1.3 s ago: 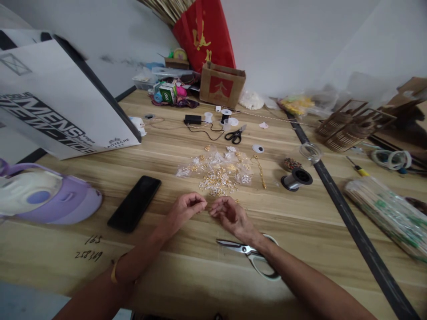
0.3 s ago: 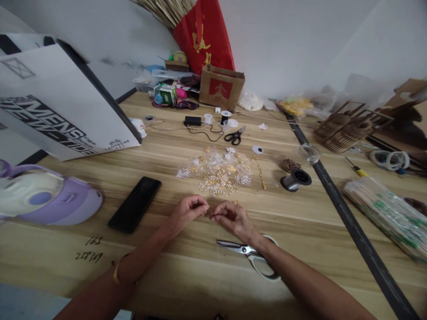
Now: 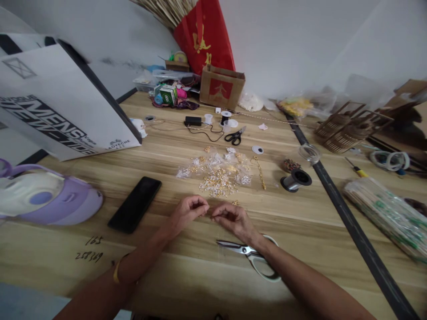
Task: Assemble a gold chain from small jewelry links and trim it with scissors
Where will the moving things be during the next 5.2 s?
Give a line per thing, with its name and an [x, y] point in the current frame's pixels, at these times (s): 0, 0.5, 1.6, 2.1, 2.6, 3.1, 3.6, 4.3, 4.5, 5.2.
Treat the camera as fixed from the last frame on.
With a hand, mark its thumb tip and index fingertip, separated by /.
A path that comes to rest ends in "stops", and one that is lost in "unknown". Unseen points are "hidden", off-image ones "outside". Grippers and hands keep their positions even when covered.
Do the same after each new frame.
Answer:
left hand: [209, 208]/[207, 211] [209, 216]/[208, 218] [209, 218]/[206, 220] [212, 222]/[210, 223] [214, 218]/[211, 220] [211, 210]/[209, 212] [211, 210]/[211, 214] stops

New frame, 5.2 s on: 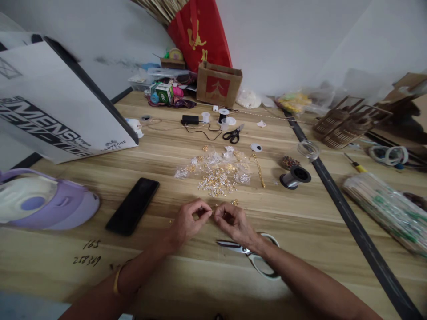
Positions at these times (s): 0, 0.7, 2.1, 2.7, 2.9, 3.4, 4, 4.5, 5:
left hand: [210, 212]/[210, 216] [210, 213]/[211, 217] [213, 214]/[212, 219] [213, 212]/[210, 218] [213, 212]/[211, 217] [215, 213]/[212, 218] [215, 212]/[211, 217] [216, 220]/[213, 221] [216, 221]/[214, 224]

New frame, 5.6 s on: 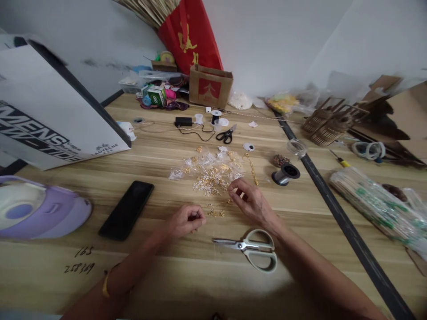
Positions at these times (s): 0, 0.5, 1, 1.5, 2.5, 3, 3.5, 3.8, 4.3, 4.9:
left hand: [207, 222]/[202, 225] [194, 219]/[192, 222] [195, 219]/[193, 222] [195, 217]/[193, 220] stops
right hand: [232, 194]/[229, 195] [226, 206]/[225, 209] [218, 211]/[216, 211] [218, 210]/[219, 212] [223, 210]/[221, 211] [230, 198]/[227, 197] [236, 195]/[235, 197] [237, 193]/[236, 195] [235, 198]/[233, 200] [237, 194]/[237, 197]

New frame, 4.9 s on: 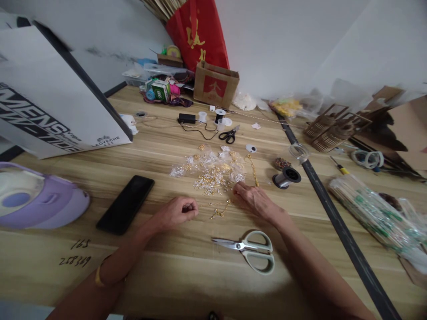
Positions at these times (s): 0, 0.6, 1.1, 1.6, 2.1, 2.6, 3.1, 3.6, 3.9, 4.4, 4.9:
left hand: [196, 213]/[194, 216] [197, 212]/[195, 215] [196, 203]/[193, 207] [191, 198]/[187, 202] [205, 211]/[203, 215] stops
right hand: [238, 194]/[238, 198] [243, 195]/[240, 198] [243, 196]/[242, 197] [245, 194]/[244, 196] [236, 197]/[234, 201] [233, 202]/[233, 203] [231, 203]/[233, 207] [244, 196]/[244, 200] [262, 187]/[261, 189] [232, 206]/[229, 207] [224, 206]/[223, 211]

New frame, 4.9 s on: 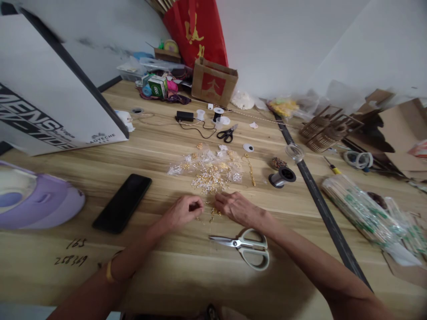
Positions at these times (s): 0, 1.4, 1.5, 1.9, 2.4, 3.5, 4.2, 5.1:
left hand: [202, 210]/[201, 213] [204, 215]/[203, 217] [205, 214]/[203, 216] [210, 214]/[205, 215] [211, 212]/[204, 212] [210, 209]/[202, 210] stops
right hand: [221, 205]/[220, 209] [213, 216]/[211, 216] [212, 215]/[211, 216] [211, 212]/[210, 212] [222, 201]/[219, 203] [219, 203]/[219, 205] [221, 203]/[221, 206] [234, 209]/[230, 212]

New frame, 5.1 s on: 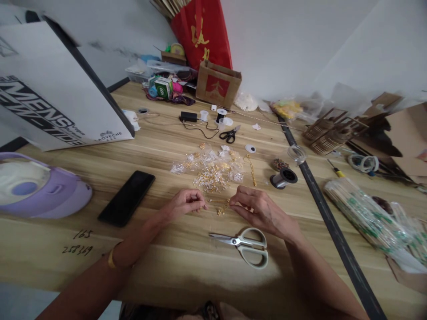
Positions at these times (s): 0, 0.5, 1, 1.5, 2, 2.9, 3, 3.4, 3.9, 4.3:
gold beaded chain on clear thread: [218, 210] [213, 210] [212, 212] [215, 212] [211, 214] [206, 215] [206, 215] [206, 215] [206, 210] [207, 208]
left hand: [208, 204]/[203, 207] [208, 207]/[203, 209] [211, 211]/[208, 214] [214, 217]/[209, 219] [212, 215]/[208, 217] [212, 212]/[209, 213] [212, 211]/[208, 214] [212, 211]/[208, 214] [207, 204]/[205, 206] [206, 202]/[203, 202]
right hand: [234, 206]/[231, 209] [234, 208]/[229, 210] [232, 211]/[226, 212] [231, 205]/[228, 208] [234, 201]/[232, 190] [213, 216]/[208, 214] [212, 214]/[208, 213] [212, 213]/[209, 214] [216, 209]/[214, 212] [217, 208]/[215, 212]

